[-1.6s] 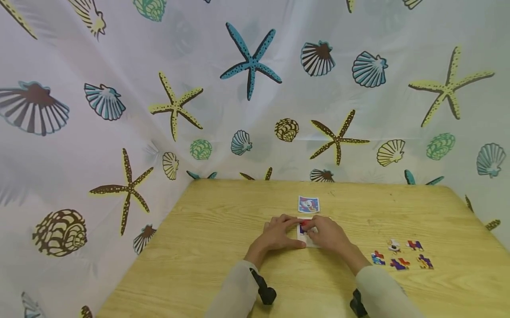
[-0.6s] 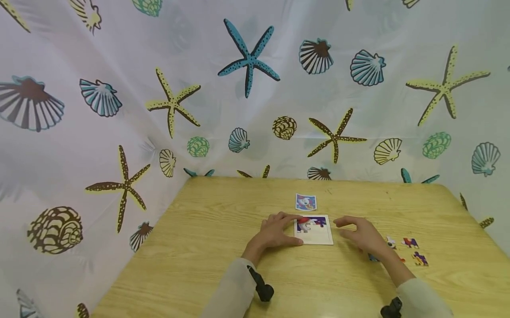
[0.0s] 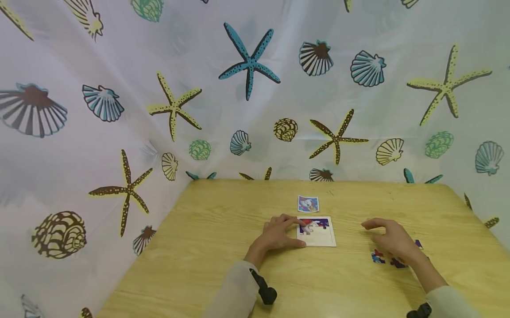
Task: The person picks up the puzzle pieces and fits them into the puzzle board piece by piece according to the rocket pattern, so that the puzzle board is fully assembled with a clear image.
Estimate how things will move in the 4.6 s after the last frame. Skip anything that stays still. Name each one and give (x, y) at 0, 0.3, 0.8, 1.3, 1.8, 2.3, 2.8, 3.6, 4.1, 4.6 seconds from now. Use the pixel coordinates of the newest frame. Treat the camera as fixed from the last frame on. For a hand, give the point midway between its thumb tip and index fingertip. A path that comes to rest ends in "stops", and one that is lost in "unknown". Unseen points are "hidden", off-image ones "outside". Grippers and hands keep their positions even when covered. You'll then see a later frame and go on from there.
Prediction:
white puzzle piece with dark spot: (394, 244) (394, 244) (394, 244) (394, 245) (393, 244) (388, 241) (373, 233) (337, 229) (324, 230) (315, 230)
right hand: (341, 223) (351, 225) (362, 229) (365, 235) (365, 235) (359, 232) (346, 223) (317, 220) (305, 222) (298, 223)

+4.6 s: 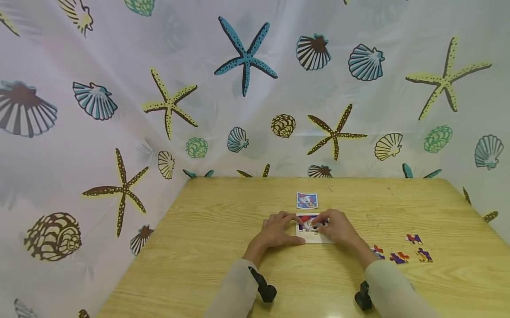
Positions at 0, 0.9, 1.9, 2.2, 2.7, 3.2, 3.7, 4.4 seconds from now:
red and purple puzzle piece: (414, 238) (414, 238) (414, 238) (414, 238) (414, 238) (414, 238) (411, 235) (401, 230)
right hand: (297, 220) (296, 221) (304, 215) (328, 214) (364, 220) (386, 227) (382, 228) (373, 224)

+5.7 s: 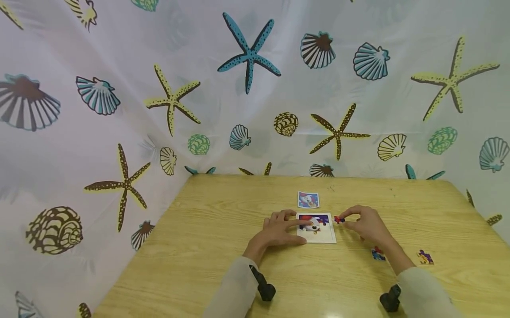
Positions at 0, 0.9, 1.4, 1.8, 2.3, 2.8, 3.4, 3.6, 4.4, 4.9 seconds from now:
red and purple puzzle piece: (339, 219) (327, 223) stops
right hand: (319, 215) (309, 219) (308, 220) (306, 221) (306, 222) (308, 222) (331, 224) (342, 227) (351, 244) (345, 241)

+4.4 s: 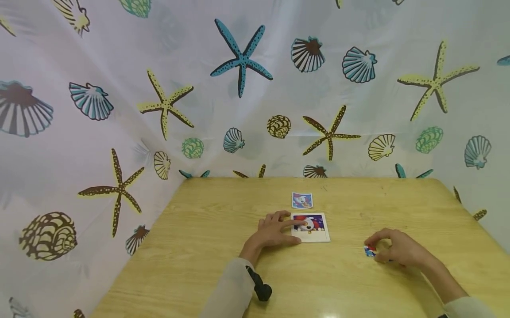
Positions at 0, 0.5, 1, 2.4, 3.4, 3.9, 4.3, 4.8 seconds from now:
light blue and red puzzle piece: (371, 251) (364, 249) (339, 236) (309, 230) (300, 234) stops
right hand: (344, 242) (339, 240) (316, 229) (290, 224) (282, 228) (282, 229) (284, 226) (311, 224)

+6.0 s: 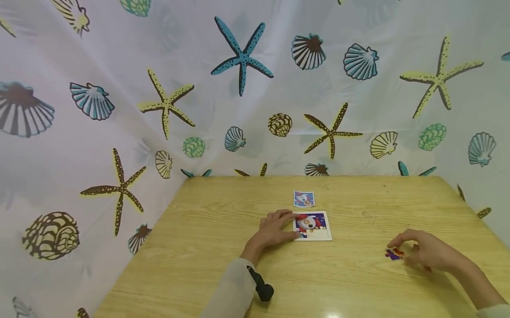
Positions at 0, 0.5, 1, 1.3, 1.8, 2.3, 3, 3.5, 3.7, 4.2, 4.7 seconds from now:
purple and orange puzzle piece: (394, 254) (392, 254) (388, 253) (387, 252) (386, 252) (369, 237) (346, 233) (330, 233) (324, 232) (315, 233) (312, 233)
right hand: (367, 243) (365, 245) (362, 245) (359, 243) (358, 242) (344, 230) (323, 226) (309, 226) (305, 226) (296, 226) (293, 227)

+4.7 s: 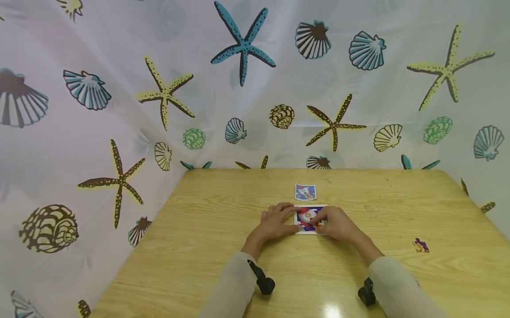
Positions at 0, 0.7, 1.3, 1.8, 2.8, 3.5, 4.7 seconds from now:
purple and yellow puzzle piece: (421, 245) (421, 245) (421, 245) (421, 245) (419, 244) (396, 231) (356, 222)
right hand: (294, 220) (295, 220) (325, 211) (378, 221) (387, 235) (366, 223) (332, 216)

